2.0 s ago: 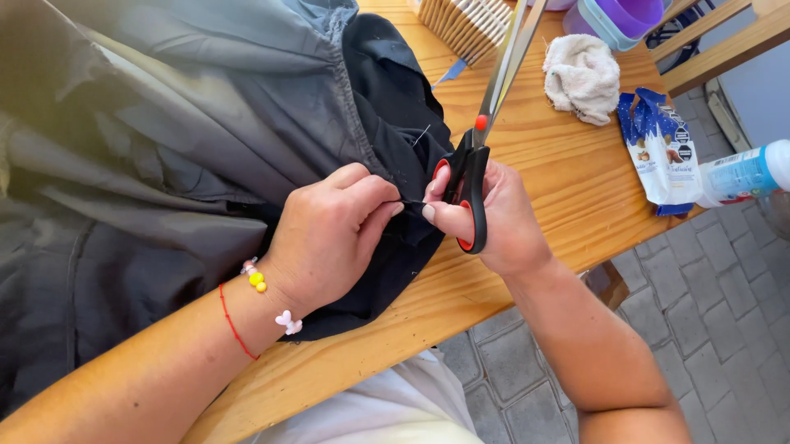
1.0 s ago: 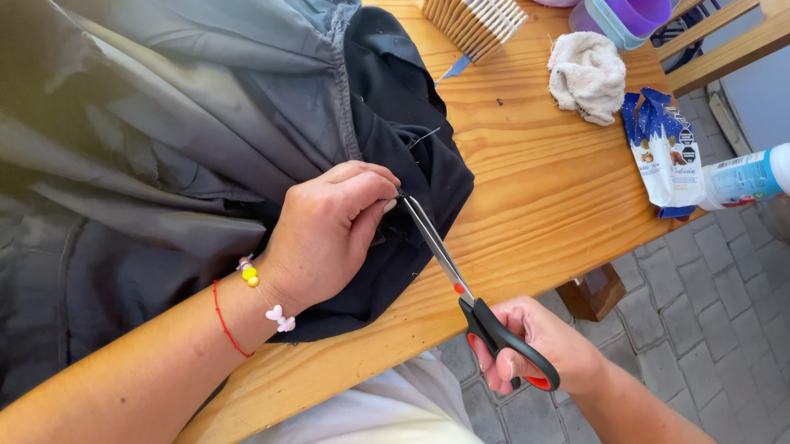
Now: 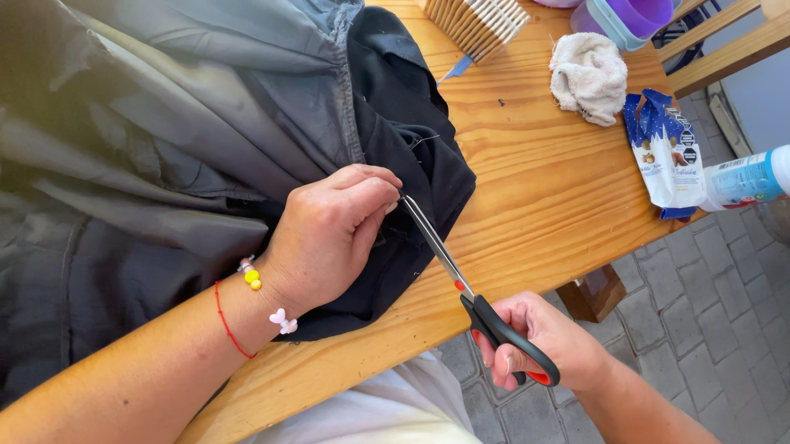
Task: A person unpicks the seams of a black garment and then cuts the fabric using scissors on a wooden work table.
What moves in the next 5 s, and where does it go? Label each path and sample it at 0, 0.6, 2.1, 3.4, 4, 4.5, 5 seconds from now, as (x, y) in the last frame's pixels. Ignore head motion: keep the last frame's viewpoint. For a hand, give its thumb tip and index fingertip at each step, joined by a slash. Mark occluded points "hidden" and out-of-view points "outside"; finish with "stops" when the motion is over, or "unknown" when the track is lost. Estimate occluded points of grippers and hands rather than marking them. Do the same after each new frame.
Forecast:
black and red scissors: (463, 291) (476, 280) (490, 153) (463, 293) (545, 141) (480, 113) (471, 136)
right hand: (487, 366)/(492, 363) (497, 347)/(502, 350) (446, 241)/(449, 215) (499, 370)/(491, 368) (461, 245)/(479, 199) (430, 200)/(450, 184) (428, 218)/(445, 204)

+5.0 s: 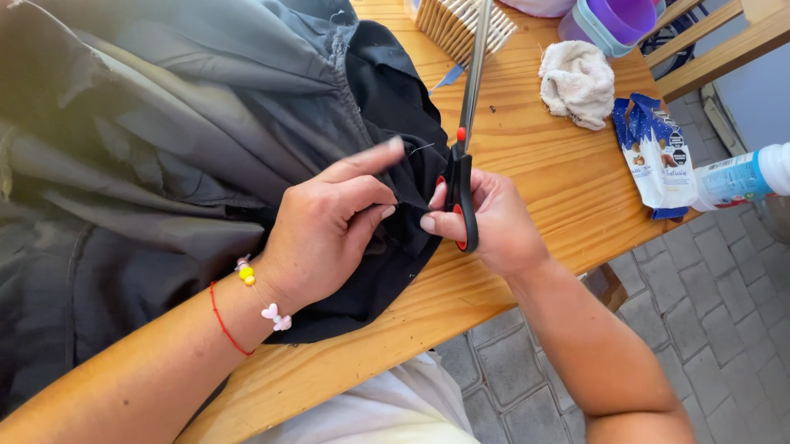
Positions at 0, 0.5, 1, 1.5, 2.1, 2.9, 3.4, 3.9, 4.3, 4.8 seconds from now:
black and red scissors: (462, 139) (465, 292) (457, 283) (456, 282) (427, 126) (463, 126) (487, 237) (462, 283) stops
right hand: (423, 219)/(439, 205) (512, 372)/(487, 364) (488, 354)/(486, 355) (482, 346)/(486, 355) (395, 208)/(413, 172) (422, 204)/(435, 190) (524, 326)/(481, 315) (499, 356)/(490, 355) (492, 352)/(491, 352) (483, 341)/(495, 347)

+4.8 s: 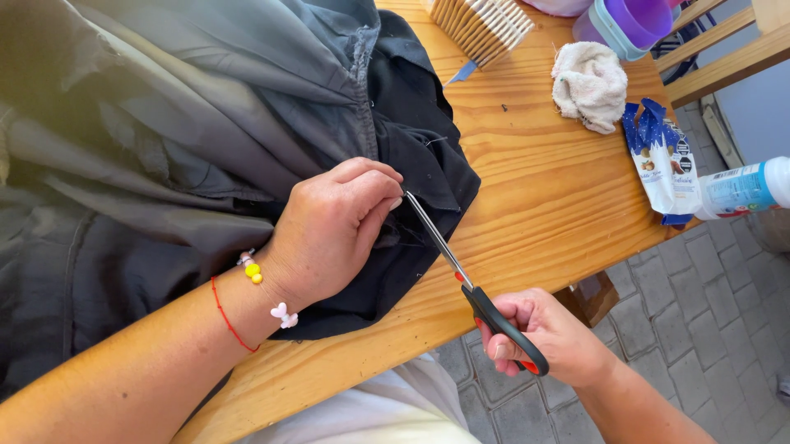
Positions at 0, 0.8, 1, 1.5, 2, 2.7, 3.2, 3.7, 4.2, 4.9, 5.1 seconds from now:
black and red scissors: (463, 281) (464, 281) (547, 211) (436, 124) (465, 124) (475, 138) (470, 300) stops
left hand: (392, 193)/(395, 202) (390, 195)/(394, 202) (393, 196)/(395, 205) (388, 194)/(395, 208) (408, 201)/(398, 200) (395, 191)/(399, 199) (392, 187)/(396, 197) (392, 191)/(398, 199) (385, 199)/(403, 200) (392, 191)/(398, 199) (393, 192)/(398, 200)
right hand: (487, 345)/(497, 351) (484, 344)/(495, 346) (516, 302)/(506, 279) (409, 201)/(421, 184) (420, 210)/(436, 191) (433, 230)/(443, 205) (513, 382)/(493, 375) (504, 366)/(491, 364) (501, 357)/(496, 366) (507, 376)/(491, 375) (503, 367)/(490, 368)

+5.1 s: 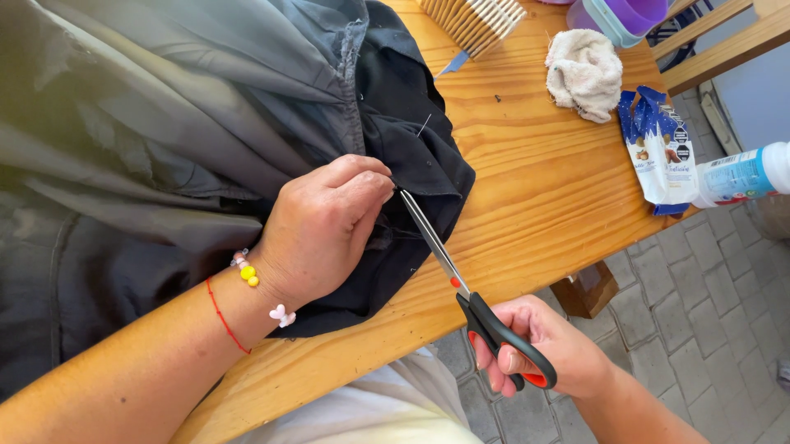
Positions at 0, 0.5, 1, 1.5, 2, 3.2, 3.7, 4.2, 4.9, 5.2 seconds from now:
black and red scissors: (460, 289) (458, 285) (457, 281) (558, 140) (453, 98) (474, 264) (461, 279) (461, 277) (533, 210) (476, 117)
right hand: (497, 361)/(485, 362) (494, 356)/(484, 359) (486, 351)/(488, 353) (479, 252)/(492, 196) (414, 189)/(428, 175) (535, 357)/(484, 340) (513, 358)/(485, 354) (500, 353)/(490, 352) (512, 298)/(500, 282) (414, 212)/(439, 171)

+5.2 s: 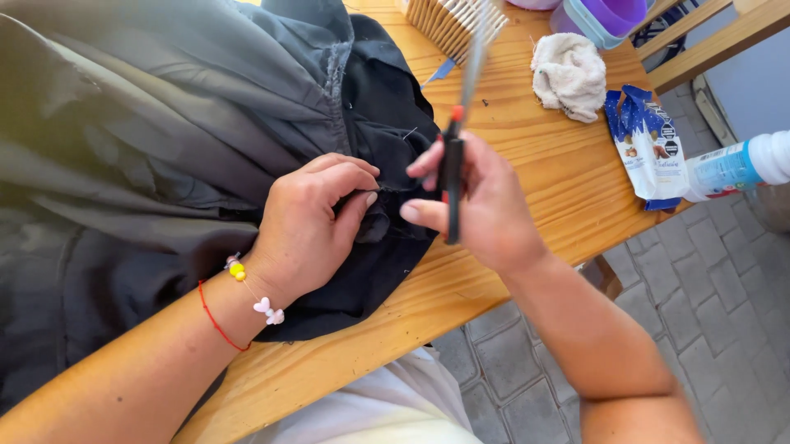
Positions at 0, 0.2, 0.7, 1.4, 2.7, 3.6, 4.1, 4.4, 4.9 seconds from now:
black and red scissors: (457, 121) (404, 121) (434, 120) (475, 145) (450, 281) (425, 112) (441, 113) (462, 123) (453, 288)
black garment with gray lining: (202, 160) (197, 162) (202, 164) (199, 164) (206, 168) (197, 171) (196, 175) (202, 173) (208, 176)
left hand: (368, 192)/(375, 195) (364, 193)/(371, 195) (389, 202)/(376, 198) (370, 187)/(377, 195) (367, 190)/(376, 199) (366, 191)/(362, 198) (365, 198)/(373, 200) (365, 197)/(368, 200) (360, 195)/(365, 200)
right hand: (403, 214)/(424, 174) (387, 194)/(400, 180) (397, 204)/(410, 189) (442, 240)/(436, 220) (482, 343)/(480, 354) (392, 200)/(404, 180) (395, 202)/(412, 183) (433, 226)/(433, 199) (514, 363)/(486, 368)

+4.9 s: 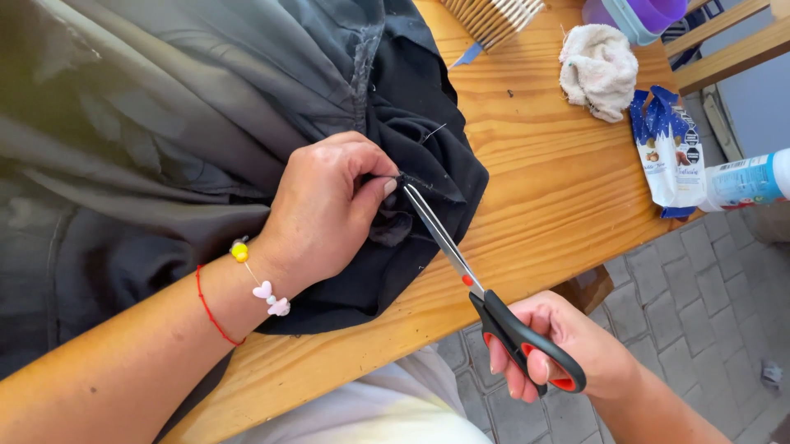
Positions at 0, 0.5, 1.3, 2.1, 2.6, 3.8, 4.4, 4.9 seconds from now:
black and red scissors: (473, 286) (468, 277) (558, 109) (473, 100) (510, 112) (463, 277) (496, 106) (486, 104)
left hand: (382, 182)/(388, 188) (385, 182)/(392, 188) (387, 179)/(393, 187) (400, 179)/(392, 185) (391, 178)/(394, 186) (399, 181)/(399, 191) stops
right hand: (539, 371)/(499, 369) (519, 358)/(495, 357) (479, 223)/(490, 179) (419, 198)/(437, 176) (466, 220)/(465, 195) (496, 350)/(489, 354) (433, 209)/(455, 169) (432, 194)/(445, 179)

